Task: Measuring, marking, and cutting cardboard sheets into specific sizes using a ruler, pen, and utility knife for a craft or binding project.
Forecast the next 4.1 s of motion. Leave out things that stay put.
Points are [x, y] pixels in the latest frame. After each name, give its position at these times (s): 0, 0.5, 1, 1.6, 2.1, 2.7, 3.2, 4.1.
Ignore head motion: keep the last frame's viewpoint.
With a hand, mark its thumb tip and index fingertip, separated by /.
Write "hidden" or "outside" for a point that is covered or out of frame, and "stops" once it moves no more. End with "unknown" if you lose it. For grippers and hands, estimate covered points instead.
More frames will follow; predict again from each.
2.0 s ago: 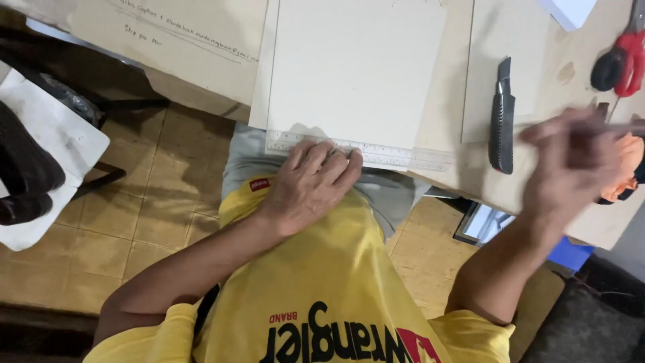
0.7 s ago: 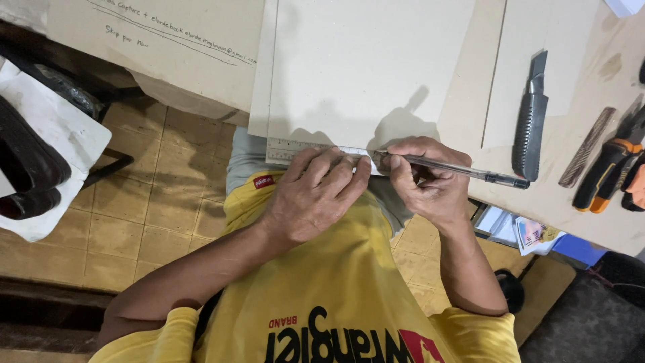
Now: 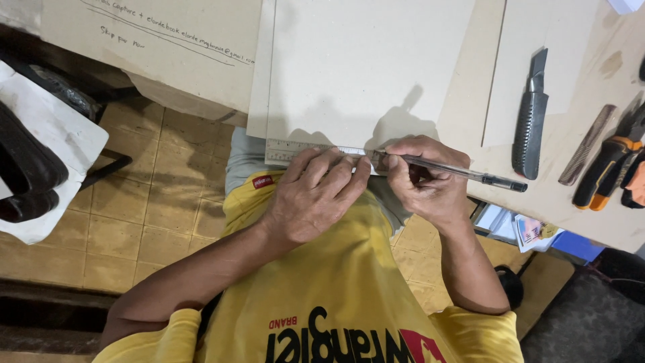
ballpoint pen: [451, 169] [470, 159] outside [599, 106] stops
clear plastic ruler: [363, 158] [365, 160] [370, 156] [362, 158] [562, 102] stops
square cardboard sheets: [360, 66] [360, 66] [360, 66] [360, 66] [357, 58] [341, 140] outside [454, 29]
left hand: [357, 169]/[362, 164] [350, 168]/[363, 166] [333, 177]/[362, 165] [343, 195]/[365, 178] [265, 135]/[240, 111] [295, 190]/[306, 161] [343, 132]/[325, 59] [258, 42]/outside
right hand: [390, 149]/[390, 142] [408, 146]/[406, 141] [588, 110]/[560, 150] [431, 204]/[415, 176] [549, 152]/[596, 140] [419, 215]/[443, 178] [644, 234]/outside [516, 164]/[515, 168]

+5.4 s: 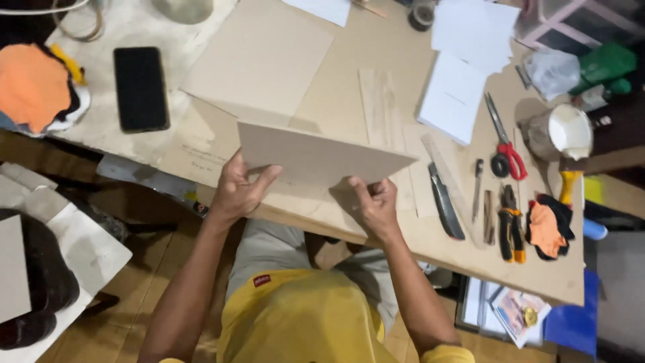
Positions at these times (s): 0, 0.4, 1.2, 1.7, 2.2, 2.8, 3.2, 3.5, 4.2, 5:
square cardboard sheets: [317, 166] [319, 141] [325, 171] [239, 196] [274, 192] [262, 198] [280, 195] [317, 171] [341, 156] [346, 155]
thin wooden strip: [383, 121] [383, 121] [388, 135] [390, 140] [389, 135] [386, 134] [355, 149] [353, 90] stops
left hand: [278, 174]/[272, 148] [275, 156]/[240, 115] [274, 186]/[247, 150] [194, 199]/[175, 161] [240, 179]/[243, 141] [229, 185]/[232, 149] [257, 169]/[267, 134] [306, 135]/[322, 107] [343, 122]/[358, 105] [346, 124]/[345, 107]
right hand: [356, 176]/[360, 189] [362, 186]/[364, 188] [362, 211]/[368, 212] [391, 207]/[399, 189] [384, 193]/[398, 183] [374, 182]/[393, 162] [374, 197]/[385, 176] [408, 213]/[416, 198] [372, 220]/[375, 210] [354, 201]/[362, 183]

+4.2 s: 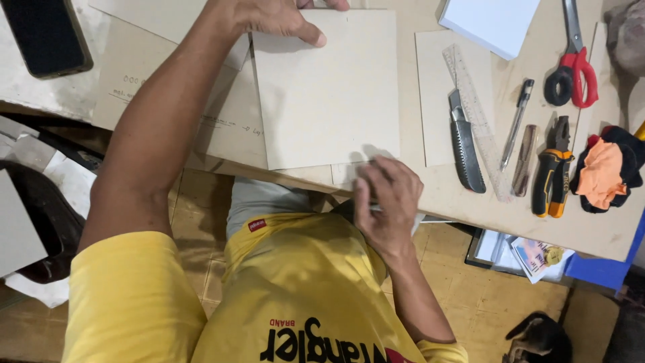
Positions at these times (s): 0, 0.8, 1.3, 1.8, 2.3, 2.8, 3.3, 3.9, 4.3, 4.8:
large cardboard sheet: [166, 15] [166, 15] [166, 15] outside [196, 33] [211, 89] [224, 94] [235, 93] [216, 72] [216, 72]
left hand: [322, 41]/[344, 11] [324, 45]/[324, 16] [309, 29]/outside outside [171, 47]/outside [188, 140]/[138, 82] [193, 136]/[165, 95] [199, 136]/[169, 102] [219, 122]/[183, 78] [321, 141]/[313, 81]
right hand: [358, 179]/[362, 166] [335, 156]/[346, 132] stops

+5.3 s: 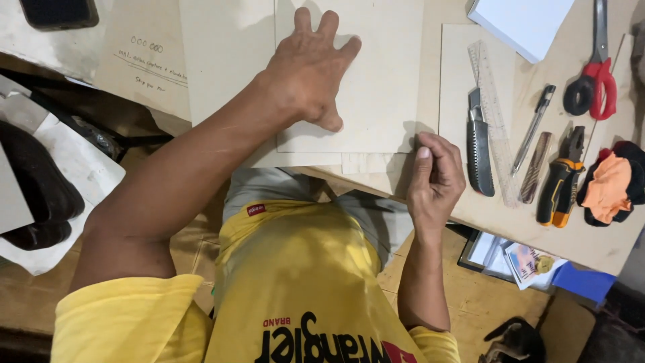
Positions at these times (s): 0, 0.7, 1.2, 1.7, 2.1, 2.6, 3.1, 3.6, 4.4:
clear plastic ruler: [495, 123] [495, 123] [495, 123] [535, 99] [569, 122] stops
black utility knife: [479, 144] [479, 144] [479, 144] [520, 141] [529, 150] stops
short cardboard strip: [459, 91] [459, 91] [459, 91] [459, 91] [461, 89] [468, 105] [479, 110] [482, 102] [499, 129]
left hand: [332, 130]/[350, 47] [337, 121]/[351, 44] [344, 127]/[351, 33] [351, 129]/[356, 24] [354, 129]/[359, 20] [341, 124]/[351, 32] [338, 125]/[348, 33] [347, 133]/[350, 32] [342, 131]/[347, 32]
right hand: [427, 149]/[422, 136] [418, 143]/[414, 133] [414, 141]/[415, 130] [509, 158]/[524, 147] [437, 156]/[463, 143] [464, 169]/[474, 156] [467, 188]/[458, 170] [456, 180]/[451, 164] [502, 199]/[503, 173]

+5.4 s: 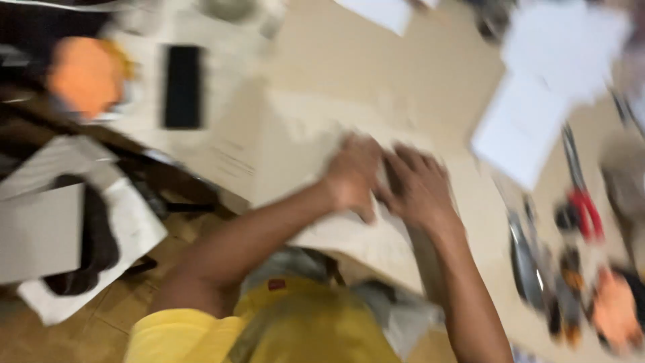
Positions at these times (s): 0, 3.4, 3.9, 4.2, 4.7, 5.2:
long cardboard strip: hidden hidden hidden hidden [274, 72] [323, 168]
right hand: [376, 189]/[386, 154] [379, 210]/[390, 168] [377, 207]/[388, 167] [379, 201]/[390, 162] [377, 198]/[389, 162] [372, 200]/[386, 164]

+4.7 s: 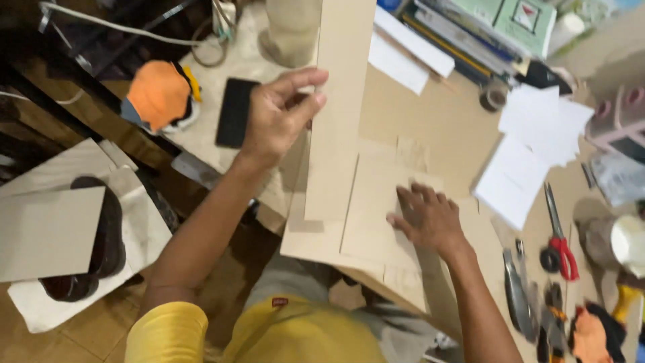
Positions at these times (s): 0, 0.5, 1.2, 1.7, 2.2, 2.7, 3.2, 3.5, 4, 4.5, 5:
long cardboard strip: [340, 101] [371, 178] [365, 204] [388, 217] [382, 214] [389, 212] [395, 213] stops
left hand: [322, 93]/[322, 73] [353, 161]/[363, 143] [385, 234]/[382, 238] [390, 216]/[404, 215] [367, 223]/[378, 192] [369, 240]/[384, 193] [373, 248]/[392, 194] stops
right hand: [391, 217]/[401, 188] [389, 217]/[400, 189] [412, 209]/[405, 190] [429, 206]/[412, 181] [420, 231]/[420, 211] [354, 298]/[383, 277] [363, 297]/[394, 276] stops

